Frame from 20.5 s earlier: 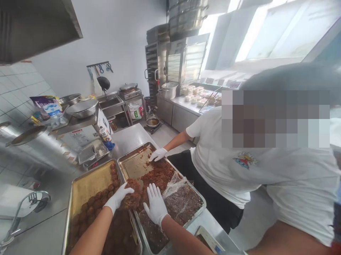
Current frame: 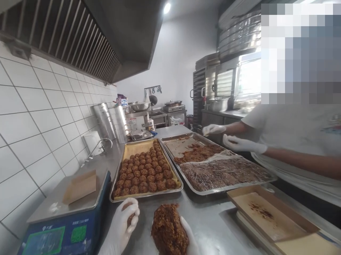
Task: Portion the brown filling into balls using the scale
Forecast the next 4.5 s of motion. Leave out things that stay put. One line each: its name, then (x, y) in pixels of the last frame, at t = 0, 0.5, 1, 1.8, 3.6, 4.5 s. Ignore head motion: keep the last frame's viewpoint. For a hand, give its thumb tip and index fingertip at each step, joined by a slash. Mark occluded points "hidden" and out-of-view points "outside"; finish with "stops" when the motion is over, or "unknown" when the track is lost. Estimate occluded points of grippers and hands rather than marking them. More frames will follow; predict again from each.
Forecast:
large lump of brown filling: (169, 230) (168, 231) (168, 231) (168, 232) (172, 239) (170, 240)
small brown filling ball: (129, 216) (127, 213) (124, 218) (126, 222) (135, 147) (135, 147)
left hand: (138, 204)/(136, 205) (131, 194)/(132, 205) (132, 207)/(131, 202) (130, 204)/(132, 208) (163, 211)/(164, 219) (163, 207)/(160, 211)

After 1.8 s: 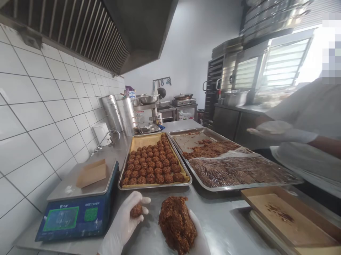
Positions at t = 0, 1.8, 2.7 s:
large lump of brown filling: (177, 224) (182, 231) (179, 232)
small brown filling ball: (136, 210) (145, 139) (145, 139)
left hand: (139, 194)/(141, 198) (173, 204)/(174, 212) (173, 200)/(169, 203)

